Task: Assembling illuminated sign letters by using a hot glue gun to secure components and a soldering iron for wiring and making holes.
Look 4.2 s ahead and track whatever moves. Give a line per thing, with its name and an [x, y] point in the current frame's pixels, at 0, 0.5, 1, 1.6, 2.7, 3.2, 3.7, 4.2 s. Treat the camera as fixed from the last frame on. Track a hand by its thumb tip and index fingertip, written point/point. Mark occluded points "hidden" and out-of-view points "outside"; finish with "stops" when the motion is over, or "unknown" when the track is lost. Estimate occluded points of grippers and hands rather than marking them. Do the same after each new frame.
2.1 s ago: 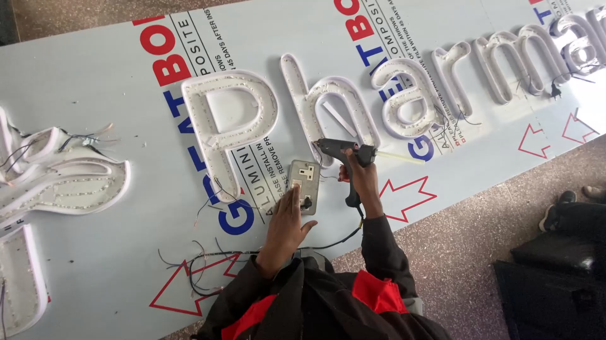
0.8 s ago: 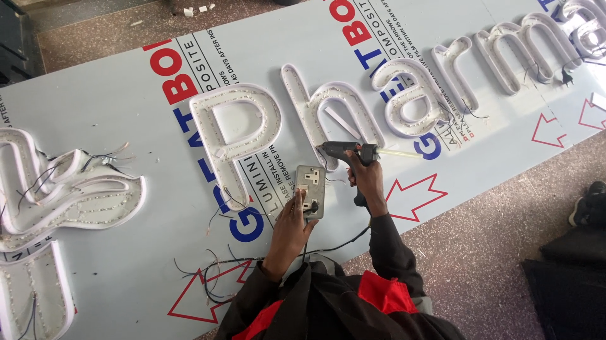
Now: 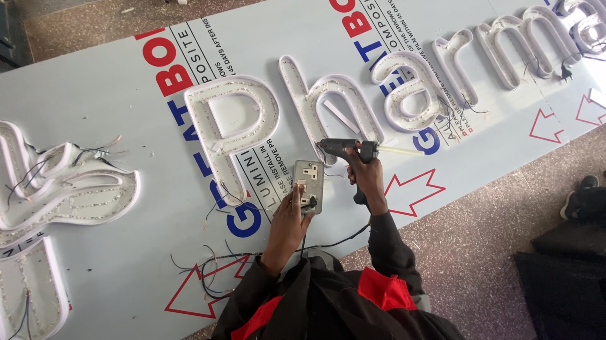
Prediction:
black hot glue gun: [350, 150] [350, 148] [352, 149] [351, 149] [350, 149] [353, 155] [368, 177] [383, 189]
left hand: [314, 212]/[297, 183] [313, 211]/[297, 183] [313, 210]/[296, 183] [312, 211]/[297, 183] [312, 211]/[298, 184] [312, 215]/[299, 190] outside [286, 226]/[274, 211]
right hand: [346, 147]/[346, 162] [346, 146]/[347, 163] [337, 148]/[345, 155] [346, 148]/[349, 164] [346, 151]/[348, 159] [348, 156]/[350, 165] [372, 179]/[369, 175] [392, 198]/[378, 196]

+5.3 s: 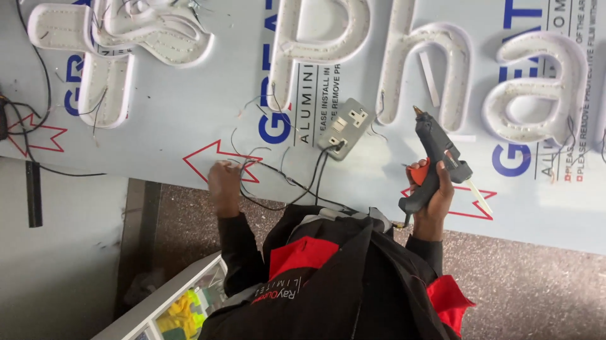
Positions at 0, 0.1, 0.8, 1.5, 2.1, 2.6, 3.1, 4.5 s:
black hot glue gun: [437, 149] [424, 136] [409, 141] [401, 148] [406, 151] [394, 144] [402, 155] [492, 200]
short thin wire pieces: [239, 159] [238, 151] [199, 120] [232, 124] [197, 117] [231, 132] [265, 146] [279, 130]
left hand: [243, 164]/[233, 166] [246, 154]/[241, 158] [198, 115]/[209, 126] [263, 145]/[240, 128] [175, 106]/[190, 104] [278, 148]/[260, 134] [275, 152]/[268, 153] [283, 95]/[289, 94]
right hand: [441, 162]/[431, 157] [430, 149]/[420, 144] [411, 153]/[404, 149] [402, 161]/[396, 157] [405, 163]/[399, 158] [395, 156]/[388, 154] [402, 166]/[395, 162] [495, 214]/[477, 202]

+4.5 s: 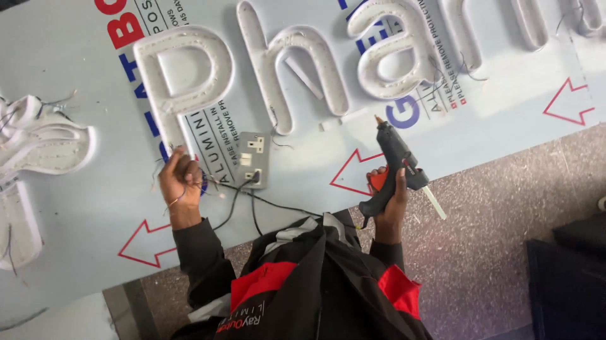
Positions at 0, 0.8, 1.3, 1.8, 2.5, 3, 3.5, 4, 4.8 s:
black hot glue gun: [397, 158] [559, 155] [533, 85] [497, 38] [490, 36] [485, 30] [481, 31] [479, 24] [487, 26]
grey double power socket box: [252, 161] [250, 156] [401, 119] [434, 108] [433, 106] [435, 104] stops
short thin wire pieces: [185, 189] [227, 192] hidden hidden [416, 109] [418, 102] stops
left hand: [175, 155]/[180, 151] [274, 158]/[240, 165] [423, 135]/[381, 129] [446, 122]/[411, 109] [445, 122]/[411, 108] [447, 121]/[412, 106] [448, 117]/[411, 104] [450, 116]/[413, 105] [453, 113]/[413, 105]
right hand: [404, 169]/[388, 165] [563, 179]/[543, 167] [528, 94]/[522, 93] [496, 41]/[496, 59] [485, 43]/[493, 60] [479, 39]/[495, 41] [477, 40]/[493, 37] [469, 36]/[488, 25] [481, 35]/[493, 38]

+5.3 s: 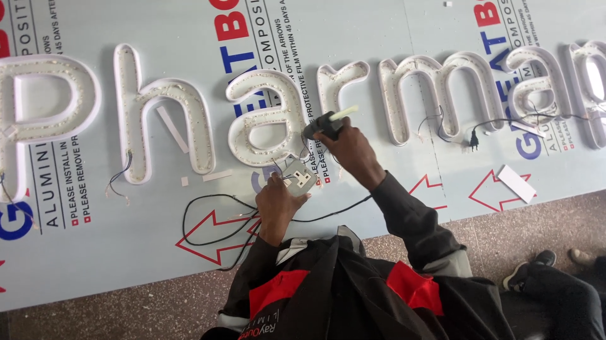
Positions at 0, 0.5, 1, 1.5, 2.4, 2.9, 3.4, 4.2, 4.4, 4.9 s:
black hot glue gun: [323, 127] [324, 129] [369, 133] [366, 137] [365, 137] [368, 137] [364, 137] [368, 141] [371, 142] [366, 165]
right hand: [311, 135]/[339, 130] [314, 135]/[338, 136] [362, 131]/[359, 150] [362, 138]/[364, 158] [361, 138]/[365, 153] [366, 139]/[368, 153] [360, 138]/[364, 154] [365, 142]/[368, 158] [365, 144]/[373, 160] [360, 168]/[356, 169]

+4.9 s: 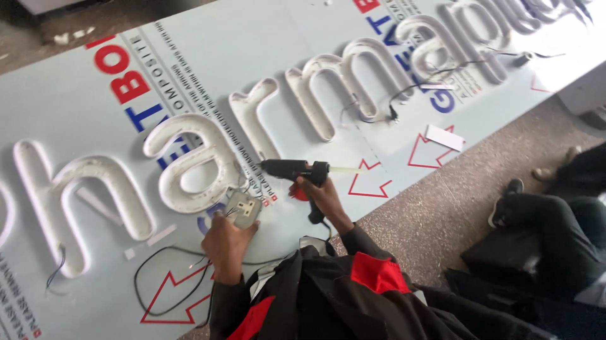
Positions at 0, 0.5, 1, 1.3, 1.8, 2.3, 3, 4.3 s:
black hot glue gun: [297, 172] [323, 168] [419, 115] [434, 86] [399, 73] [397, 80] stops
grey double power socket box: [241, 211] [240, 211] [300, 196] [370, 150] [389, 141] stops
short thin wire pieces: [228, 212] [225, 211] [291, 181] [326, 164] [378, 140] stops
left hand: [262, 220]/[221, 215] [260, 222]/[221, 219] [318, 208]/[283, 200] [383, 161]/[355, 153] [398, 151]/[370, 140] stops
right hand: [291, 178]/[291, 178] [324, 178]/[314, 174] [423, 126]/[417, 118] [435, 89]/[428, 90] [398, 74]/[401, 92] [396, 81]/[402, 95] [394, 82]/[406, 99] [394, 79]/[401, 91]

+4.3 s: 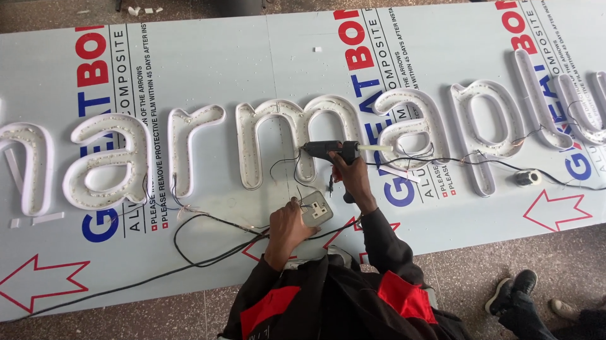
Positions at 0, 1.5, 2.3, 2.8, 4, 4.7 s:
black hot glue gun: [332, 151] [366, 165] [426, 166] [448, 178] [497, 135] [489, 144]
grey double power socket box: [312, 211] [311, 210] [388, 212] [412, 234] [459, 187] [442, 183]
short thin wire pieces: [303, 204] [303, 207] [375, 207] hidden [448, 186] [431, 181]
left hand: [320, 227]/[295, 204] [309, 229]/[298, 210] [382, 236]/[371, 212] [403, 253]/[390, 240] [461, 203]/[438, 186] [445, 202]/[424, 176]
right hand: [329, 151]/[333, 165] [368, 172]/[360, 165] [437, 180]/[434, 169] [453, 191]/[445, 185] [495, 138]/[490, 153] [485, 141]/[486, 163]

